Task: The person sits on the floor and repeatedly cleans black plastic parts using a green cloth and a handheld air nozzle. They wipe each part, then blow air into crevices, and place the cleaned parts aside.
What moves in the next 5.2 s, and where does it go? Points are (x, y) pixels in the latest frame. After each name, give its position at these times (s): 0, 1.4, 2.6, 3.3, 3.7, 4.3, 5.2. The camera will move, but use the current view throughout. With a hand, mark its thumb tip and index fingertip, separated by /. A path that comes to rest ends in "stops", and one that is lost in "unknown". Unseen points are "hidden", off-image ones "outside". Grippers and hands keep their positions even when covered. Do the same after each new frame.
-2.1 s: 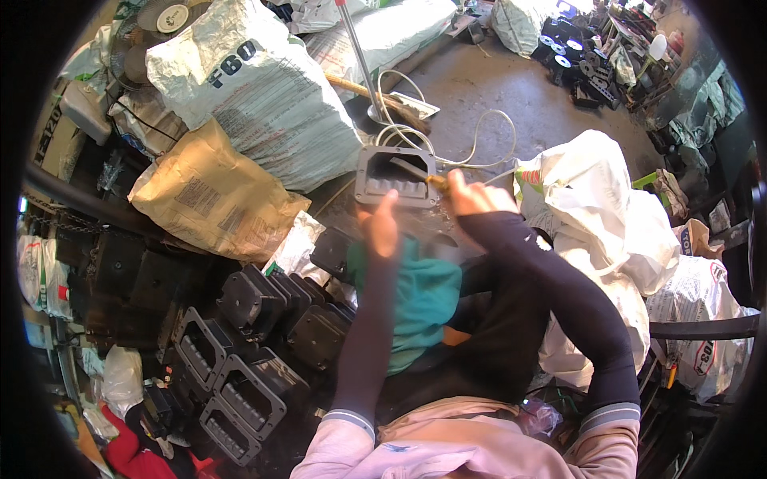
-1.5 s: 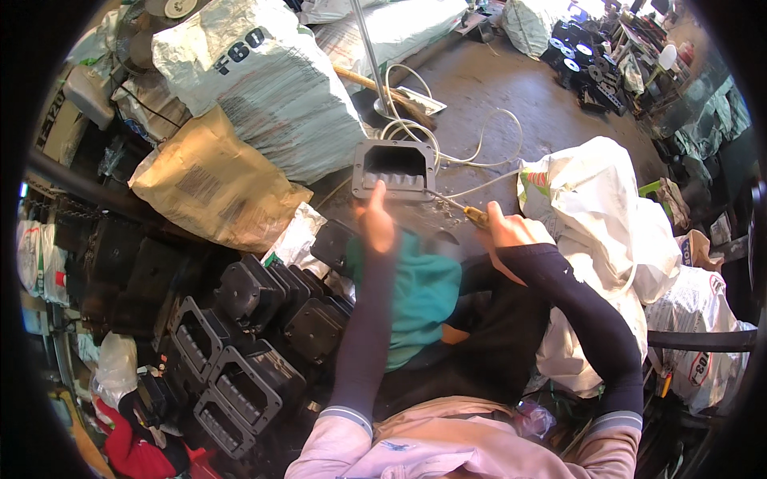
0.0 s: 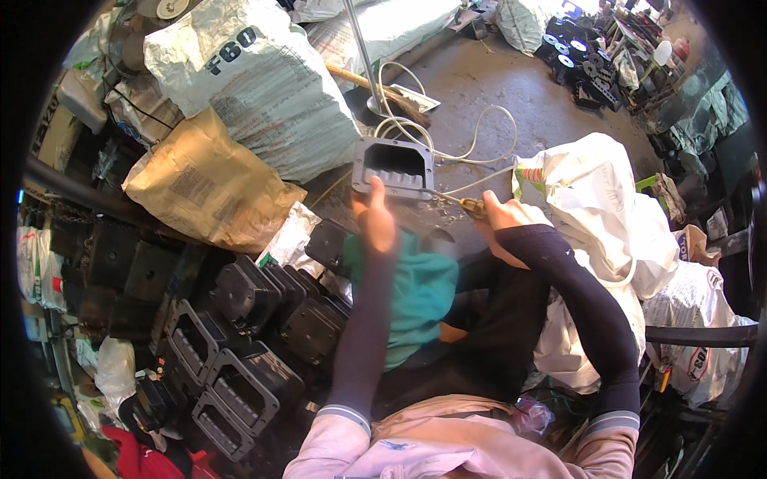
black plastic recessed handle housing: (393, 169) (397, 170) (403, 171) (405, 172) (408, 174) (417, 192) (402, 193)
yellow air blow gun with hose: (473, 207) (439, 187) (473, 210) (509, 200) (519, 191) (483, 202) (479, 231)
left hand: (371, 177)/(356, 178) (374, 173)/(367, 172) (368, 178)/(369, 174) (377, 180)/(373, 173) (370, 178)/(378, 172) (360, 181)/(393, 171) (343, 184)/(377, 175)
right hand: (491, 225)/(492, 207) (445, 206)/(456, 183) (482, 221)/(495, 204) (508, 230)/(522, 211) (522, 210)/(533, 190) (477, 215)/(489, 210) (487, 254)/(499, 227)

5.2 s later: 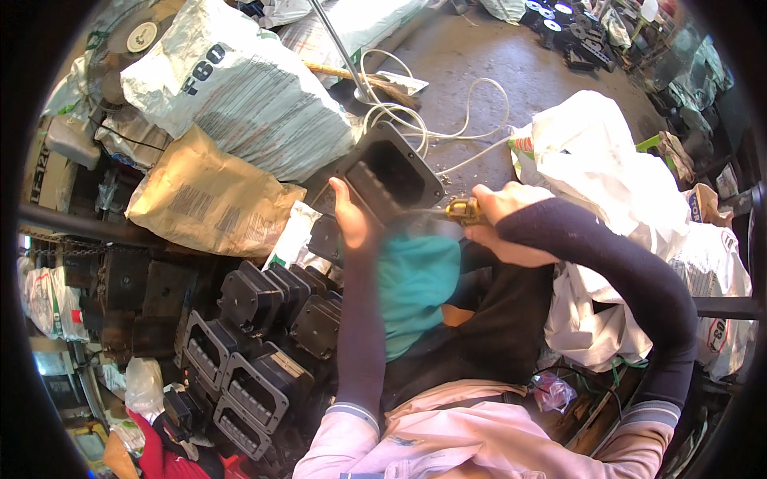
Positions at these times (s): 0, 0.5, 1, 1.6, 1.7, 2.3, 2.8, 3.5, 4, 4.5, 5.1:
black plastic recessed handle housing: (388, 180) (390, 179) (391, 177) (385, 172) (387, 172) (400, 176) (399, 170) (377, 157) (366, 157) (378, 158) (375, 159)
yellow air blow gun with hose: (464, 211) (425, 194) (425, 210) (456, 241) (456, 221) (413, 193) (434, 188) (492, 182) (460, 202) (449, 203) (464, 197)
left hand: (328, 179)/(361, 166) (331, 177)/(367, 163) (332, 176)/(370, 161) (325, 185)/(339, 174) (325, 184)/(341, 171) (338, 179)/(362, 172) (388, 177)/(371, 163) (347, 170)/(349, 167) (348, 171)/(358, 164) (356, 172)/(357, 181) (328, 182)/(348, 173)
right hand: (473, 234)/(486, 203) (436, 205)/(451, 183) (434, 226)/(449, 203) (481, 251)/(485, 241) (470, 242)/(487, 224) (429, 204)/(441, 186) (450, 205)/(459, 188) (500, 201)/(512, 178) (470, 234)/(487, 213) (474, 219)/(474, 206) (474, 216)/(489, 197)

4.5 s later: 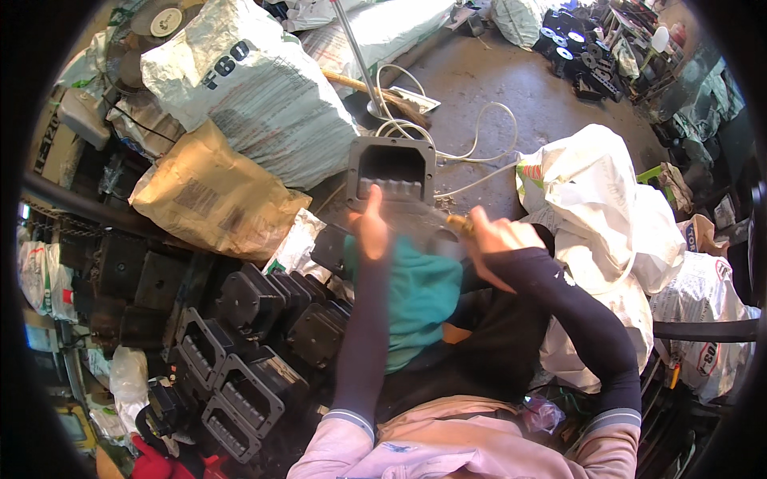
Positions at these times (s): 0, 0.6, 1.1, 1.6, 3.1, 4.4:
black plastic recessed handle housing: (391, 174) (387, 174) (363, 173) (336, 191) (325, 228) (383, 295)
yellow air blow gun with hose: (460, 224) (475, 219) (461, 255) (445, 187) (494, 306) (494, 306)
green cloth: (418, 299) (418, 299) (418, 299) (418, 299) (409, 297) (432, 223)
left hand: (369, 186)/(367, 194) (341, 193)/(359, 185) (340, 193)/(357, 178) (341, 202)/(361, 188) (343, 216)/(357, 195) (352, 242)/(375, 235)
right hand: (483, 241)/(484, 228) (483, 238)/(498, 220) (466, 275)/(477, 254) (445, 207)/(463, 189) (449, 286)/(461, 271) (419, 286)/(401, 252)

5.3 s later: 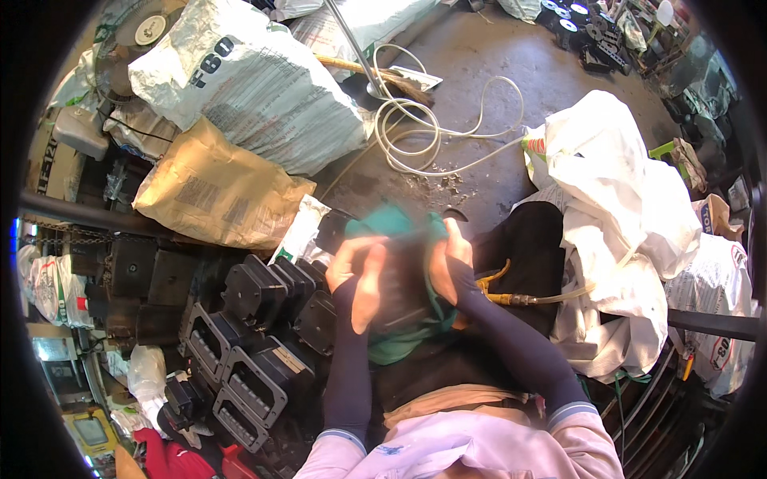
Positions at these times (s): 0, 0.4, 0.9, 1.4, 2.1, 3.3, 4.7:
black plastic recessed handle housing: (401, 281) (396, 230) (395, 260) (373, 236) (352, 244) (341, 238) (366, 256)
green cloth: (413, 239) (430, 275) (411, 300) (413, 279) (424, 258) (407, 278) (422, 261)
left hand: (379, 243)/(379, 240) (359, 243)/(351, 230) (371, 249)/(337, 214) (340, 226)/(328, 221) (360, 252)/(337, 225) (274, 240)/(300, 214) (322, 259)/(360, 241)
right hand: (436, 244)/(436, 228) (434, 238)/(429, 236) (434, 255)/(432, 238) (413, 259)/(420, 241) (411, 302)/(401, 292) (438, 265)/(440, 244) (412, 328)/(379, 291)

